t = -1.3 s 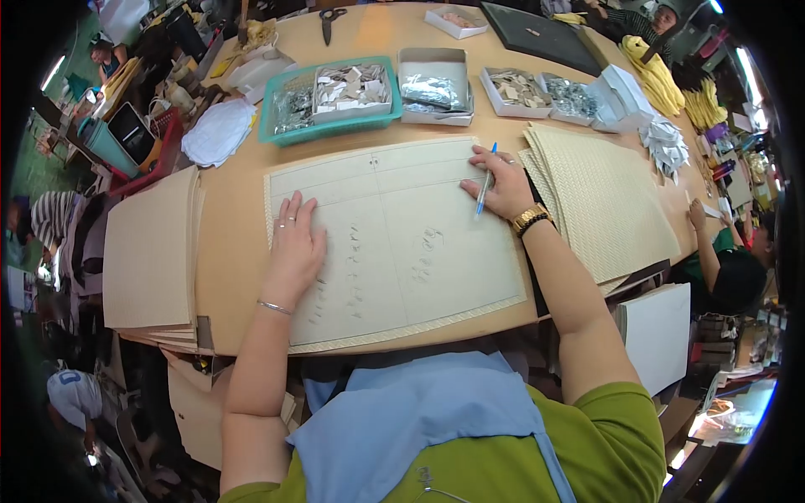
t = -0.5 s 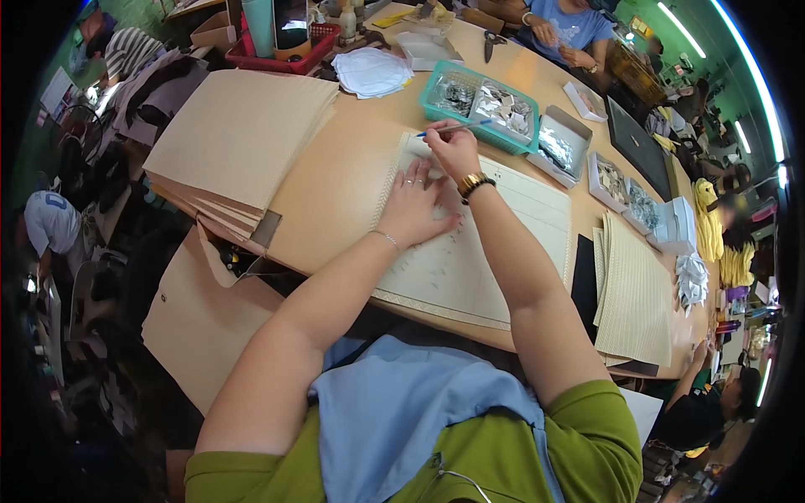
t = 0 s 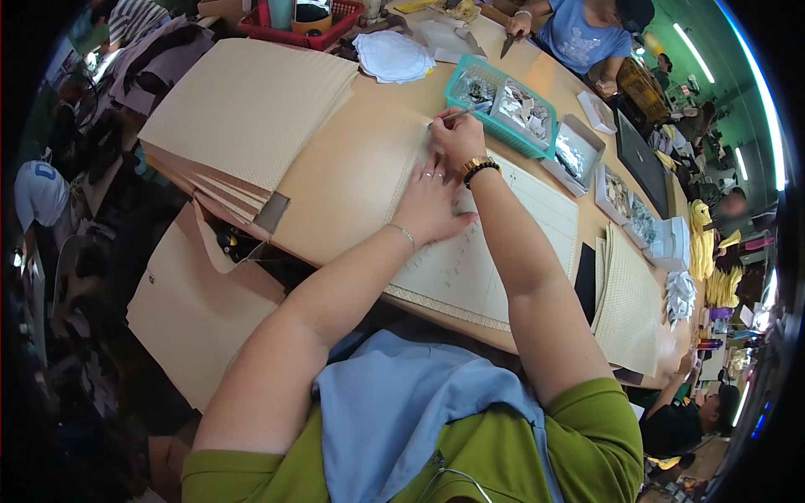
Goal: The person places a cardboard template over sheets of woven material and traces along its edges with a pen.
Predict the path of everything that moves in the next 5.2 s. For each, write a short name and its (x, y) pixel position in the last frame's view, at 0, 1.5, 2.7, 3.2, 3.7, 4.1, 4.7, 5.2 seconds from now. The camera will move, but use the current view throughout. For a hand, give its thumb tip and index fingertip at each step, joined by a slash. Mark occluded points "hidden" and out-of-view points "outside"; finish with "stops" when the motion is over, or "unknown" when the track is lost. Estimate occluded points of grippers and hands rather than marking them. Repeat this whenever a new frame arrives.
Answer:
blue ballpoint pen: (460, 113) (591, 219) (600, 218) (599, 211) (596, 202) (544, 169) stops
left hand: (471, 216)/(455, 165) (472, 215)/(465, 172) (560, 257)/(563, 216) (561, 257)/(565, 217) (485, 223)/(489, 168) (466, 228)/(471, 171) stops
right hand: (437, 121)/(439, 123) (574, 205)/(572, 202) (584, 214)/(583, 213) (587, 206)/(585, 206) (579, 193)/(577, 193) (526, 171)/(527, 172) stops

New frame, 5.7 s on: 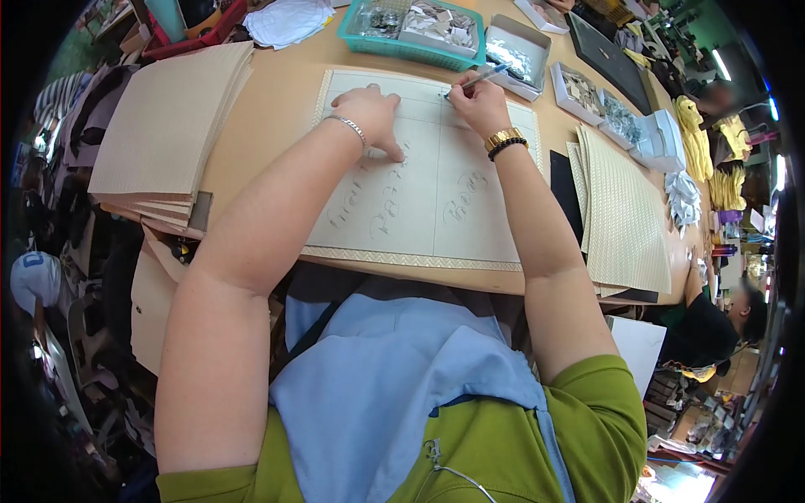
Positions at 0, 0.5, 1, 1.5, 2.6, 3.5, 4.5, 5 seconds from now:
cardboard template with handwriting: (431, 167) (431, 167) (431, 167) (431, 167) (431, 167) (431, 167) (417, 188) (399, 181)
blue ballpoint pen: (474, 80) (472, 81) (494, 89) (351, 249) (552, 269) (569, 266) (528, 239) (530, 229)
left hand: (395, 160)/(388, 101) (394, 161)/(387, 102) (395, 161)/(388, 103) (398, 160)/(388, 103) (389, 157)/(394, 99) (393, 158)/(393, 97) (339, 190)/(313, 145) (323, 182)/(298, 139)
right hand: (452, 87)/(458, 88) (452, 89)/(456, 89) (461, 87)/(461, 89) (335, 255)/(328, 250) (527, 266)/(528, 264) (544, 263)/(545, 260) (512, 230)/(528, 215) (515, 220)/(525, 209)

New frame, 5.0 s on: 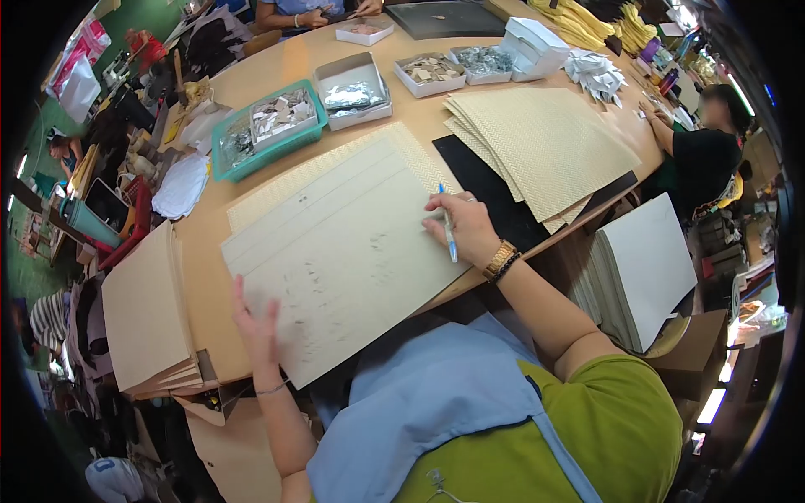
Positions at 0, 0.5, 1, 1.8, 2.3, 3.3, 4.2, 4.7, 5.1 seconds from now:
cardboard template with handwriting: (337, 255) (274, 228) (251, 233) (317, 250) (362, 233) (480, 83) (338, 244) (338, 245) (332, 246)
blue ballpoint pen: (448, 223) (451, 208) (621, 78) (545, 137) (512, 204) (629, 170) (449, 205) (447, 210) (437, 182)
cream woven sheet: (355, 229) (384, 224) (535, 138) stops
cream woven sheet: (145, 312) (145, 312) (145, 312) (145, 312) (145, 312) (310, 247) (332, 245) stops
left hand: (266, 299)/(232, 278) (202, 334)/(206, 310) (197, 331)/(205, 308) (219, 317)/(226, 296) (182, 290)/(148, 292) (287, 303)/(255, 259) (256, 275)/(229, 255) stops
right hand: (429, 225)/(432, 210) (438, 210)/(444, 198) (603, 76)/(618, 67) (517, 133)/(529, 115) (469, 191)/(458, 187) (608, 124)/(592, 116) (423, 194)/(426, 170) (422, 197)/(424, 171) (416, 192)/(420, 169)

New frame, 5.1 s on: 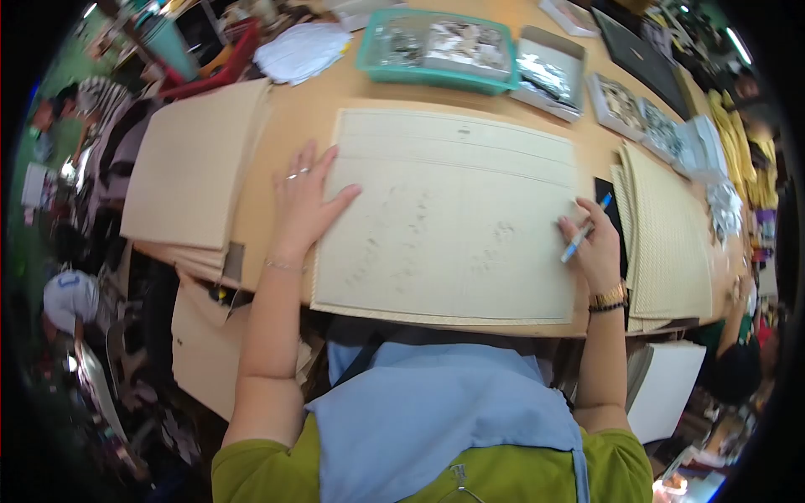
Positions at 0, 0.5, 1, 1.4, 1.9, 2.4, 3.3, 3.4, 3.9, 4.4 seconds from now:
blue ballpoint pen: (586, 228) (578, 188) (577, 188) (577, 188) (577, 188) (577, 187) (381, 88) (369, 86) stops
left hand: (356, 192)/(332, 150) (354, 191)/(334, 148) (354, 193)/(334, 150) (356, 193)/(334, 150) (356, 191)/(334, 149) (374, 191)/(369, 149) (413, 204)/(384, 149) (413, 203)/(381, 149) stops
right hand: (564, 222)/(577, 202) (554, 189)/(567, 167) (555, 187)/(568, 167) (553, 186)/(564, 161) (554, 189)/(565, 163) (556, 187)/(566, 167) (359, 100)/(364, 97) (346, 100)/(354, 99) stops

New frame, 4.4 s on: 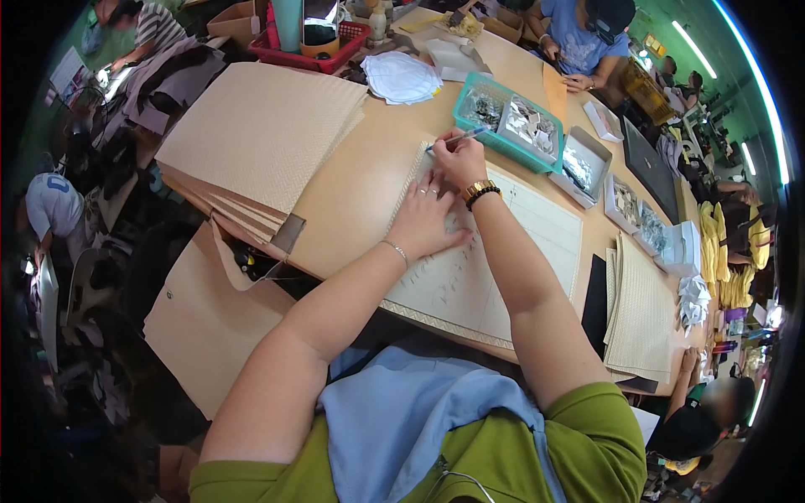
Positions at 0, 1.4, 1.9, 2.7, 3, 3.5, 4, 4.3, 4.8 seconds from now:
blue ballpoint pen: (458, 138) (607, 228) (606, 228) (621, 231) (585, 196) (542, 182) (543, 185) (542, 184) (553, 190)
left hand: (468, 234)/(449, 185) (559, 277)/(569, 232) unknown
right hand: (439, 141)/(440, 143) (594, 226)/(592, 226) (593, 225)/(591, 225) (611, 219)/(608, 216) (566, 192)/(562, 192) (524, 187)/(525, 187) (521, 189)/(522, 189) (520, 188)/(522, 190) (531, 188)/(532, 188)

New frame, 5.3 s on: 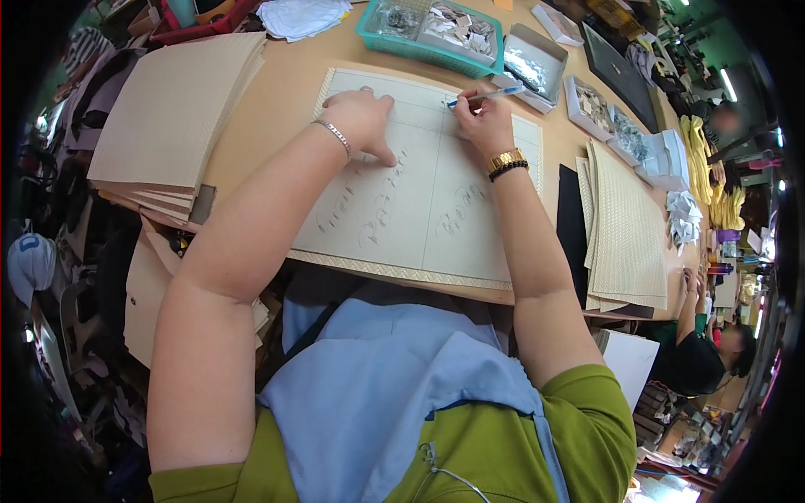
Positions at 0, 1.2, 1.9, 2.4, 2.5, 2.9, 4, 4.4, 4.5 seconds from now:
cardboard template with handwriting: (428, 176) (428, 176) (428, 176) (428, 176) (428, 176) (428, 176) (428, 176) (406, 175) (395, 173)
blue ballpoint pen: (485, 97) (493, 101) (378, 259) (500, 265) (548, 274) (537, 298) (569, 289) (524, 257) (523, 253)
left hand: (385, 165)/(381, 103) (386, 164)/(379, 108) (383, 167)/(378, 115) (386, 164)/(381, 111) (382, 159)/(384, 101) (382, 158)/(386, 96) (384, 157)/(379, 99) (329, 173)/(308, 126) (298, 149)/(282, 118)
right hand: (458, 99)/(462, 99) (464, 100)/(465, 100) (350, 268)/(343, 261) (462, 259)/(459, 256) (515, 267)/(515, 264) (509, 290)/(511, 288) (548, 271)/(549, 263) (512, 250)/(523, 234) (514, 245)/(520, 232)

